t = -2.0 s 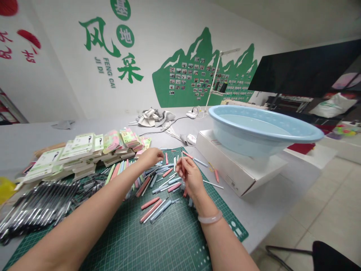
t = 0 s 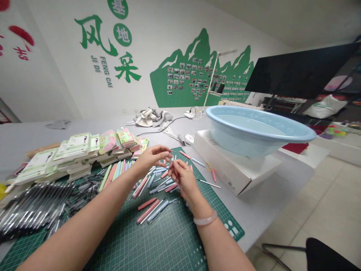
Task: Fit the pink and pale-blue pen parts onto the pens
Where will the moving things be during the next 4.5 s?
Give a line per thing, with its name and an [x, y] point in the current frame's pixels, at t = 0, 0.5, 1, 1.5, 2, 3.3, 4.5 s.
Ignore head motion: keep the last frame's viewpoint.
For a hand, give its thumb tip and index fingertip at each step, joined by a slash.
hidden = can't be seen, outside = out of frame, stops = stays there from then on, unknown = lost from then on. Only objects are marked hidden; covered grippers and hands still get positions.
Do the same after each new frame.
pink pen: [174, 166] [178, 166] [172, 164] [172, 162] [167, 164] [160, 168] [155, 172]
pink pen barrel: hidden hidden [164, 144] [170, 153] [164, 157] [158, 162] [154, 164]
left hand: [169, 155]/[171, 153] [169, 171]/[166, 173] [166, 144]/[167, 147] [173, 157]/[174, 158] [167, 160]/[169, 161] [159, 161]/[161, 159] [155, 162]/[158, 161]
right hand: [175, 161]/[171, 167] [180, 159]/[177, 165] [174, 162]/[171, 168] [173, 163]/[170, 167] [166, 169]/[169, 170] [161, 171]/[161, 173] [158, 173]/[154, 179]

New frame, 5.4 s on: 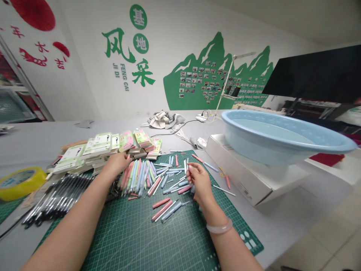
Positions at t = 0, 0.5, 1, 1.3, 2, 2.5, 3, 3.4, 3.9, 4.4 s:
left hand: [134, 158]/[129, 163] [137, 163]/[135, 163] [162, 177]/[157, 181] [180, 173]/[178, 175] [175, 182]/[175, 183] [172, 176]/[173, 176] [170, 179]/[171, 179] [186, 200]/[188, 200] [175, 198]/[177, 199] [165, 157]/[168, 159]
right hand: [189, 165]/[188, 165] [203, 163]/[204, 162] [201, 163]/[201, 162] [182, 170]/[180, 168] [208, 160]/[207, 164] [202, 161]/[201, 164] [200, 162]/[201, 164] [208, 161]/[208, 163] [216, 160]/[216, 163] [212, 159]/[213, 162]

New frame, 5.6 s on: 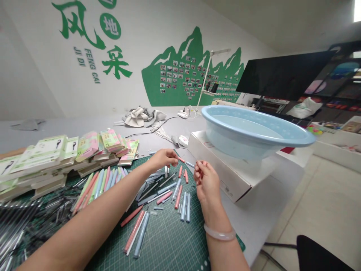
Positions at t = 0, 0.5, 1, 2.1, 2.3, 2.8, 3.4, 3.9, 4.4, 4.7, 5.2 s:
pink pen grip section: [180, 172] [179, 171] [176, 169] [153, 179] [155, 179] [156, 180] [155, 182] [155, 181] [157, 180] [156, 181] [155, 177]
left hand: [176, 161]/[178, 160] [185, 174]/[184, 178] [173, 172]/[173, 172] [145, 172]/[141, 166] [151, 178]/[148, 175] [150, 179]/[150, 180] [150, 181]/[150, 178] [149, 181]/[151, 179] [150, 183]/[152, 183] [150, 183]/[154, 182] [147, 177]/[151, 176]
right hand: [198, 162]/[200, 166] [196, 163]/[197, 166] [175, 170]/[176, 171] [161, 178]/[159, 175] [162, 178]/[160, 176] [160, 178]/[158, 177] [157, 180]/[155, 178] [157, 179]/[156, 181] [158, 179]/[159, 182] [157, 181]/[157, 183] [159, 180]/[157, 176]

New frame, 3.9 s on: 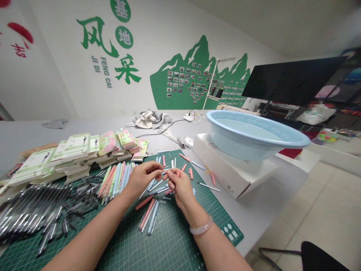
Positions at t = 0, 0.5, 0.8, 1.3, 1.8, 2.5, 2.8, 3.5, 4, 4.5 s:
pink pen grip section: [167, 172] [168, 171] [168, 172] [167, 169] [167, 170] [171, 176] [173, 175] [176, 175] [181, 173] [178, 172]
left hand: [162, 171]/[163, 170] [163, 173]/[164, 174] [162, 173]/[165, 173] [161, 167]/[163, 167] [164, 169]/[166, 169] [160, 172]/[164, 167] [150, 197]/[145, 201] [156, 189]/[157, 191] [161, 175]/[161, 174] [169, 155]/[169, 156]
right hand: [169, 170]/[168, 173] [169, 171]/[169, 173] [168, 172]/[168, 174] [170, 171]/[168, 169] [166, 175]/[163, 170] [169, 172]/[171, 168] [171, 170]/[173, 167] [175, 168]/[178, 166] [180, 165]/[182, 164] [176, 167]/[178, 164]

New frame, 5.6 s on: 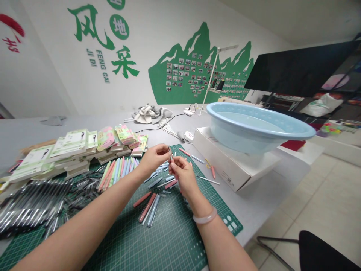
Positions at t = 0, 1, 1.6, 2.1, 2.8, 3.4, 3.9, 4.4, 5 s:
pink pen barrel: [142, 199] [142, 199] [142, 199] [142, 199] [144, 176] [166, 144] [168, 157] [164, 157] [164, 154]
pink pen grip section: [173, 166] [179, 164] [175, 165] [176, 166] [172, 168] [174, 169] [171, 167] [167, 172] [167, 170]
left hand: [172, 154]/[171, 155] [165, 166]/[165, 167] [171, 143]/[170, 140] [175, 150]/[174, 144] [152, 176]/[148, 179] [167, 143]/[167, 144] [169, 153]/[170, 153] [165, 157]/[167, 156] [168, 157]/[167, 148]
right hand: [171, 163]/[171, 161] [181, 157]/[178, 159] [176, 159]/[175, 162] [176, 159]/[175, 161] [173, 161]/[172, 163] [173, 161]/[171, 163] [167, 166]/[170, 162] [166, 166]/[163, 167] [165, 166]/[165, 167]

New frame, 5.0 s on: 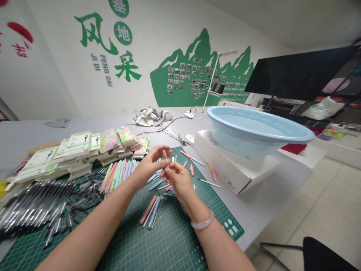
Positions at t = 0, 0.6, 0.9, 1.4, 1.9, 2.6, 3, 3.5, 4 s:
pink pen barrel: [165, 157] [165, 160] [164, 161] [162, 163] [157, 165] [107, 173] stops
pink pen grip section: [168, 172] [167, 175] [167, 173] [165, 178] [166, 177] [103, 187] stops
left hand: [169, 159]/[168, 150] [167, 157]/[169, 155] [165, 158]/[167, 156] [164, 159]/[166, 158] [154, 157]/[155, 157] [119, 161]/[112, 167] [117, 161]/[113, 164] [169, 186]/[169, 187] [164, 176]/[165, 178]
right hand: [166, 168]/[166, 169] [168, 166]/[162, 171] [165, 170]/[165, 171] [163, 171]/[162, 174] [176, 162]/[165, 165] [177, 163]/[177, 164] [194, 161]/[194, 159] [189, 168]/[186, 167] [190, 181]/[183, 180]

